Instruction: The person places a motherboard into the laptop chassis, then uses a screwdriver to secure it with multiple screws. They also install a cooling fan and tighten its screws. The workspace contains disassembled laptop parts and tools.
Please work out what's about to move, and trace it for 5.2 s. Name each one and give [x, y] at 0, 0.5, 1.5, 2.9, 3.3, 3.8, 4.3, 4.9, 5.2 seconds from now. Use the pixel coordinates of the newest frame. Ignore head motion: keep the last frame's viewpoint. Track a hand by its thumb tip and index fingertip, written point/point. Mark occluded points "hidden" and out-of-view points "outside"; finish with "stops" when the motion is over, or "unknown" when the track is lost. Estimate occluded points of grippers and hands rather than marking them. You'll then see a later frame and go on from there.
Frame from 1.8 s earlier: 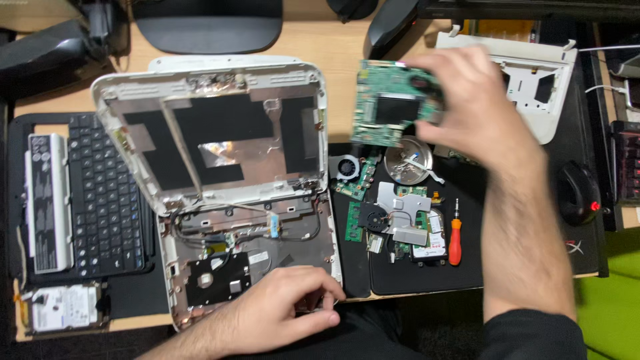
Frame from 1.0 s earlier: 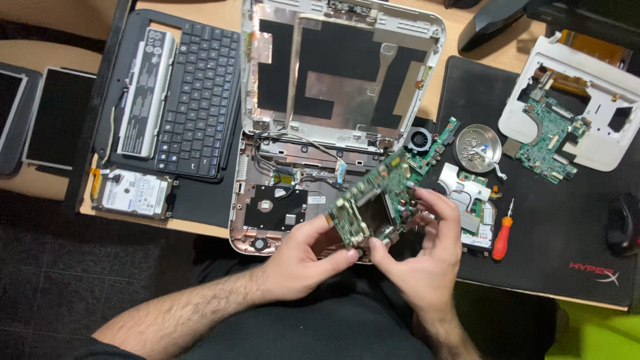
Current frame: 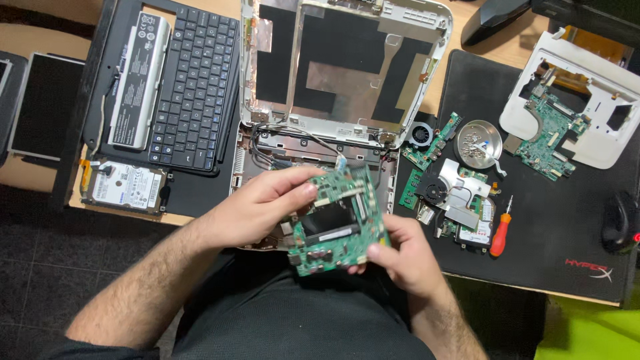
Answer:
green motherboard with black patch: [333, 222] [297, 220] [220, 226] [257, 219] [258, 217] [260, 217] [258, 217] [275, 206] [273, 201]
black display cable with blue tag: [341, 163] [341, 163] [293, 160] [298, 155] [296, 155] [295, 158] [293, 160] [305, 145] [304, 140]
left hand: [316, 183]/[344, 173] [297, 271]/[281, 194] [230, 279]/[211, 206] [252, 271]/[248, 204] [253, 269]/[248, 203] [257, 269]/[252, 204] [255, 270]/[251, 203] [272, 255]/[265, 190] [271, 248]/[266, 185]
right hand: [361, 252]/[350, 238] [312, 249]/[305, 237] [270, 169]/[297, 164] [309, 167]/[315, 166] [311, 164]/[315, 168] [319, 165]/[316, 173] [310, 165]/[315, 177] [309, 163]/[305, 159] [307, 147]/[301, 148]

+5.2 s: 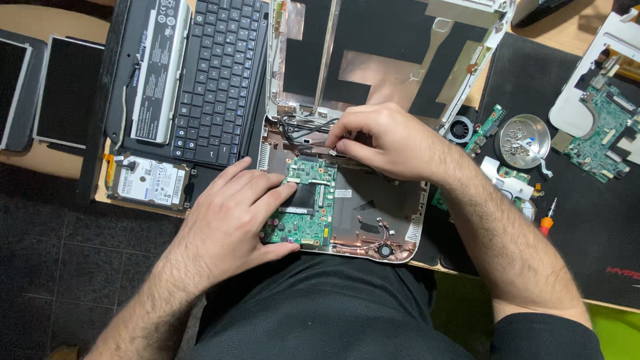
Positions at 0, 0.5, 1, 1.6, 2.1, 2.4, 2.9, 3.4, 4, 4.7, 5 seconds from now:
green motherboard with black patch: [299, 202] [308, 195] [305, 194] [295, 196] [298, 194] [300, 194] [300, 194] [301, 195] [314, 184] stops
orange screwdriver: [547, 224] [547, 224] [547, 224] [547, 224] [547, 224] [547, 224] [547, 224] [547, 224] [547, 224] [548, 225] [577, 246]
black display cable with blue tag: [332, 138] [332, 139] [332, 140] [373, 158] stops
left hand: [296, 251]/[293, 186] [304, 238]/[301, 179] [300, 227]/[288, 171] [274, 208]/[245, 179] [261, 182]/[252, 159] [265, 181]/[256, 153] [260, 197]/[252, 161] [261, 192]/[260, 163] [271, 181]/[271, 164] [340, 198]/[341, 192] [432, 247]/[454, 211]
right hand: [337, 146]/[329, 147] [337, 146]/[330, 147] [338, 149]/[330, 148] [354, 204]/[332, 181] [331, 234]/[326, 211] [329, 234]/[327, 213] [330, 236]/[330, 220] [368, 265]/[373, 247] [386, 267]/[401, 261] [547, 236]/[568, 231] [577, 258]/[570, 243]

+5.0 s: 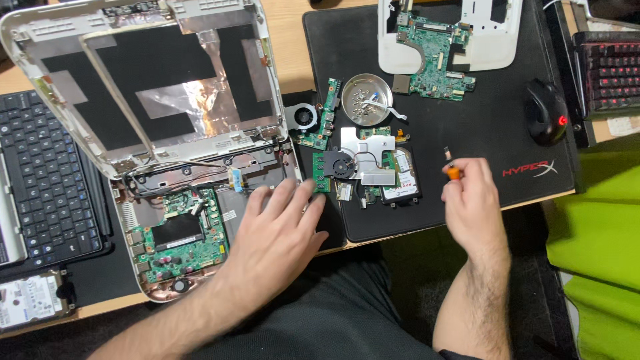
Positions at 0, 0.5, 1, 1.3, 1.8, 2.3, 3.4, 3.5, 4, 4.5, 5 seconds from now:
orange screwdriver: [454, 173] [420, 188] [435, 184] [468, 177] [415, 189] [438, 187] [395, 199] [385, 190] [410, 202] [418, 192] [358, 188]
hard drive with RAM stick on top: [400, 177] [404, 175] [416, 172] [449, 159] [453, 167] stops
cooling fan with silver heatsink plate: [360, 160] [360, 160] [360, 160] [360, 160] [359, 159] [377, 154] [451, 145] stops
L-shaped green port board: hidden hidden hidden hidden hidden [372, 191] [372, 191] [367, 154] [384, 165] [410, 143] [413, 121]
left hand: [323, 237]/[318, 198] [338, 241]/[335, 209] [337, 243]/[334, 216] [337, 244]/[333, 217] [335, 244]/[334, 214] [336, 243]/[334, 215] [337, 239]/[334, 214] [335, 241]/[333, 214] [335, 243]/[333, 216] [335, 241]/[333, 215] [335, 243]/[327, 223]
right hand: [458, 184]/[450, 172] [391, 203]/[420, 182] [406, 200]/[429, 169] [435, 190]/[463, 160] [389, 178]/[396, 163] [411, 172]/[412, 166] [370, 193]/[379, 180] [366, 186]/[372, 180] [392, 199]/[397, 190] [396, 182]/[407, 180] [353, 191]/[353, 179]

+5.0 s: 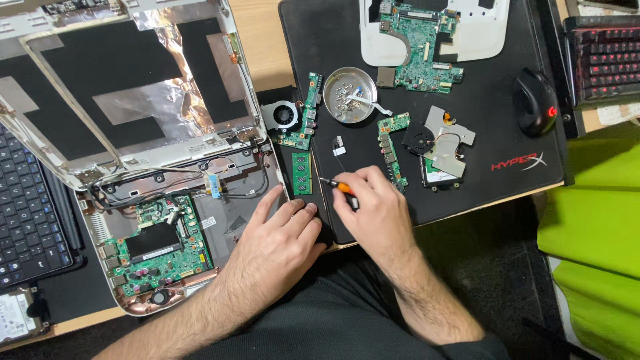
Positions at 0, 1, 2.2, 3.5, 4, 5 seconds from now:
orange screwdriver: [345, 188] [351, 142] [357, 220] [341, 243] [340, 247] [337, 242]
round metal screw dish: [350, 95] [349, 94] [348, 185] [332, 208] [329, 212] [326, 203]
green RAM stick: [302, 173] [302, 173] [302, 173] hidden [325, 152] [337, 140]
left hand: [322, 245]/[314, 226] [327, 247]/[318, 222] [322, 250]/[314, 209] [290, 196]/[296, 187] [314, 163]/[317, 173] [306, 163]/[302, 171]
right hand: [340, 191]/[339, 179] [346, 130]/[347, 118] [356, 216]/[348, 211] [339, 240]/[332, 237] [343, 244]/[332, 242] [339, 231]/[328, 231]

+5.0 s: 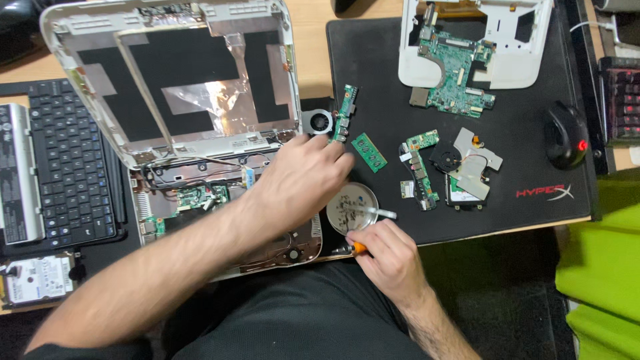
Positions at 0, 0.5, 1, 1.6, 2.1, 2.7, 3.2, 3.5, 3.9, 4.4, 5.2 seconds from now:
orange screwdriver: [358, 248] [389, 231] [384, 217] [379, 224] [359, 231] [416, 198] [386, 199] [387, 198] [402, 205] [387, 226] [382, 202]
round metal screw dish: [352, 209] [349, 205] [349, 205] [348, 204] [346, 201] [348, 205] [348, 206] [348, 205] [348, 205] [344, 195] [340, 196]
white ribbon cable: [380, 212] [380, 212] [380, 212] [348, 200] [369, 197] [391, 193] [376, 175] stops
left hand: [338, 169]/[333, 176] [338, 237]/[331, 240] [339, 244]/[335, 236] [337, 240]/[335, 234] [335, 242]/[335, 233] [337, 243]/[334, 231] [335, 241]/[333, 233] [335, 240]/[334, 231] [337, 243]/[334, 236] [327, 243]/[327, 228] [324, 243]/[328, 222]
right hand: [361, 238]/[351, 236] [370, 206]/[368, 195] [369, 196]/[368, 195] [361, 209]/[356, 204] [369, 225]/[341, 214] [403, 182]/[397, 180] [381, 189]/[376, 182] [385, 187]/[379, 181] [386, 195]/[389, 187] [369, 215]/[369, 209] [378, 204]/[374, 184]

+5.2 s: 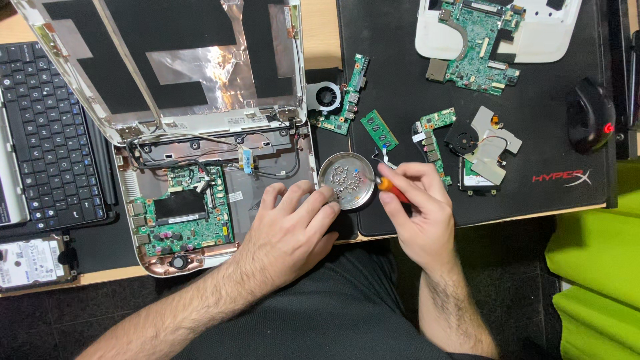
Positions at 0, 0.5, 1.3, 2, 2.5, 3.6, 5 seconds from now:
orange screwdriver: [392, 188] [397, 181] [392, 178] [394, 179] [402, 187] [265, 207] [277, 227]
left hand: [328, 230]/[334, 208] [331, 232]/[341, 201] [331, 232]/[341, 201] [331, 233]/[341, 201] [337, 222]/[333, 203] [213, 227]/[209, 220] [224, 231]/[216, 220]
right hand: [388, 189]/[383, 168] [377, 177]/[394, 173] [374, 176]/[391, 169] [375, 175]/[393, 169] [387, 183]/[407, 173] [254, 213]/[274, 192] [261, 234]/[290, 210]

